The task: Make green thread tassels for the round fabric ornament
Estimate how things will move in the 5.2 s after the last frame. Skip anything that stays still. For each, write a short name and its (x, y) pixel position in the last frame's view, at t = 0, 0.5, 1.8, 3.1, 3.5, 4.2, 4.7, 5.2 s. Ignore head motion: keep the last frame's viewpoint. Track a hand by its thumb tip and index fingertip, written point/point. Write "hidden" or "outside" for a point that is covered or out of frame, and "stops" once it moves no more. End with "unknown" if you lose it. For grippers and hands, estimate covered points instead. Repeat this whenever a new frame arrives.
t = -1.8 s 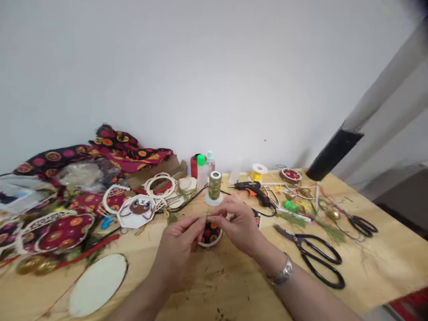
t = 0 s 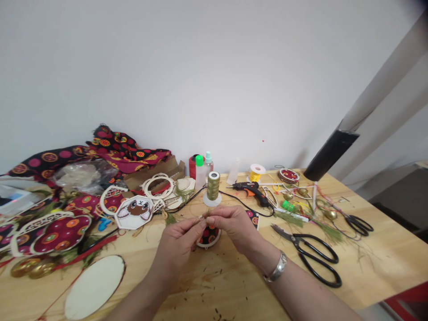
length of green-gold thread: (205, 218) (206, 219) (211, 213) (199, 219) (197, 209) (192, 203) (198, 218) (200, 216)
left hand: (210, 222)/(211, 234) (212, 221)/(210, 237) (187, 211)/(192, 199) (194, 212)/(197, 213) (179, 201)/(182, 202) (166, 198)/(167, 195) (183, 205)/(180, 212) (202, 217)/(201, 227)
right hand: (205, 221)/(205, 221) (206, 221)/(211, 224) (210, 204)/(219, 211) (202, 224)/(200, 229) (211, 213)/(211, 218) (217, 203)/(217, 209) (212, 213)/(210, 220) (209, 220)/(208, 230)

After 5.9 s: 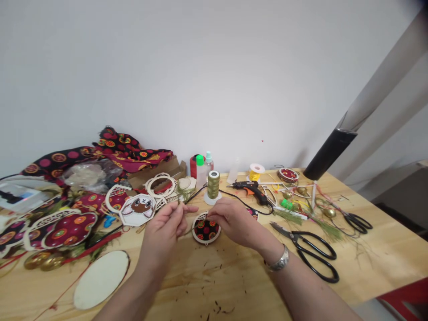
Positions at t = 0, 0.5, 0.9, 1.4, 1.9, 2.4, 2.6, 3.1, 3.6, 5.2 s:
length of green-gold thread: (193, 221) (187, 228) (188, 225) (196, 220) (194, 218) (201, 220) (202, 220) (205, 220) (204, 221) (192, 216)
left hand: (187, 206)/(191, 210) (179, 205)/(180, 209) (182, 207)/(184, 211) (172, 202)/(171, 205) (167, 199)/(166, 202) (206, 215)/(205, 228) (206, 216)/(205, 228) (209, 220)/(210, 219) (209, 219)/(211, 230) (198, 211)/(200, 217)
right hand: (210, 216)/(209, 224) (208, 213)/(195, 204) (196, 233)/(192, 241) (212, 214)/(217, 225) (214, 212)/(216, 222) (209, 221)/(215, 233) (211, 222)/(213, 233) (210, 223)/(213, 232) (210, 223)/(212, 231) (299, 251)/(289, 238)

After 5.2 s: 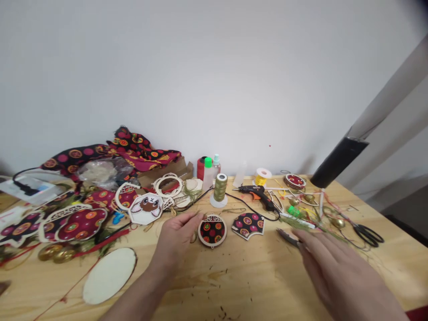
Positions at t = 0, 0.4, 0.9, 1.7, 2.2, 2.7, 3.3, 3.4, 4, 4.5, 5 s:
large black scissors: (294, 242) (311, 255) (303, 264) (240, 251) (239, 249) (240, 248) (239, 250) (239, 251) (294, 280) (319, 259) (320, 253)
length of green-gold thread: (200, 218) (200, 217) (203, 218) (209, 220) (210, 221) (209, 219) (209, 219) (209, 219) (199, 217) stops
left hand: (207, 213)/(208, 219) (206, 213)/(207, 217) (208, 215)/(209, 219) (212, 221)/(215, 226) (213, 222)/(216, 226) (212, 221)/(215, 226) (212, 221)/(215, 225) (213, 221)/(215, 226) (203, 212)/(204, 217) stops
right hand: (309, 260)/(298, 245) (321, 267)/(314, 251) (302, 275)/(294, 263) (237, 247)/(224, 264) (230, 246)/(227, 262) (232, 247)/(229, 265) (230, 249)/(229, 266) (229, 248)/(230, 266) (301, 291)/(301, 286) (328, 261)/(326, 265) (272, 233)/(268, 237)

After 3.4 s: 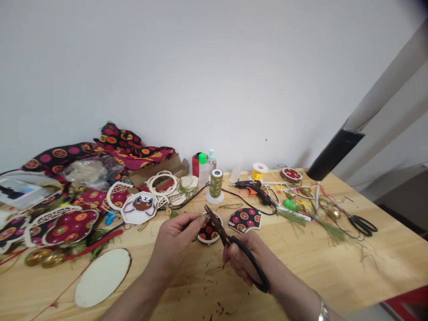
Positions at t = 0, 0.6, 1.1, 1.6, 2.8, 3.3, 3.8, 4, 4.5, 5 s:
large black scissors: (235, 248) (291, 272) (315, 252) (316, 246) stops
length of green-gold thread: (204, 216) (193, 215) (194, 215) (196, 214) (212, 222) (210, 215) (200, 207) (210, 217) (210, 209) (207, 212)
left hand: (208, 218)/(210, 223) (197, 209)/(199, 214) (199, 210)/(201, 214) (198, 211)/(202, 216) (211, 219)/(215, 227) (201, 212)/(203, 222) (193, 206)/(198, 204) (211, 219)/(214, 230) (200, 213)/(204, 216) (205, 216)/(207, 226)
right hand: (225, 244)/(226, 262) (297, 282)/(297, 277) (324, 252)/(322, 256) (268, 228)/(265, 231) (211, 228)/(222, 235) (220, 221)/(228, 228) (224, 208)/(218, 214) (220, 214)/(217, 217) (221, 203)/(219, 207) (211, 213)/(211, 212)

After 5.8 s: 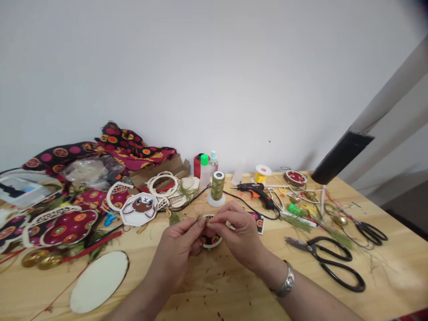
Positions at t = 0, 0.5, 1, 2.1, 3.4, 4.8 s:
left hand: (208, 219)/(209, 232) (208, 218)/(204, 236) (210, 220)/(209, 234) (200, 213)/(208, 211) (205, 215)/(212, 213) (199, 210)/(205, 210)
right hand: (211, 222)/(208, 225) (217, 214)/(211, 215) (205, 228)/(202, 223) (220, 208)/(223, 216) (219, 216)/(215, 223) (219, 208)/(217, 212)

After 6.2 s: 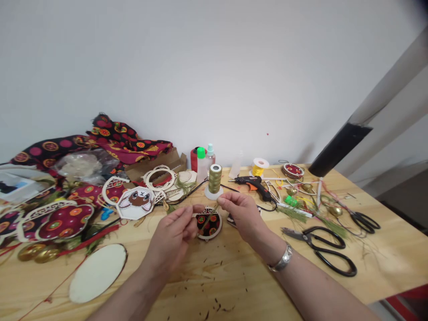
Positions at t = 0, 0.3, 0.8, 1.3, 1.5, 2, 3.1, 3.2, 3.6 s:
length of green-gold thread: (209, 218) (207, 219) (198, 227) (194, 232) (197, 225) (200, 220) (215, 230) stops
left hand: (196, 204)/(204, 209) (186, 201)/(187, 209) (183, 200)/(185, 211) (183, 202)/(185, 212) (178, 198)/(178, 204) (175, 200)/(175, 203) (219, 235)/(225, 212) (218, 233)/(229, 217) (212, 235)/(223, 236)
right hand: (216, 199)/(218, 204) (216, 196)/(215, 205) (203, 220)/(201, 209) (198, 238)/(200, 244) (209, 229)/(215, 237) (214, 217)/(225, 230) (219, 227)/(227, 240) (220, 227)/(222, 240) (218, 228)/(220, 241)

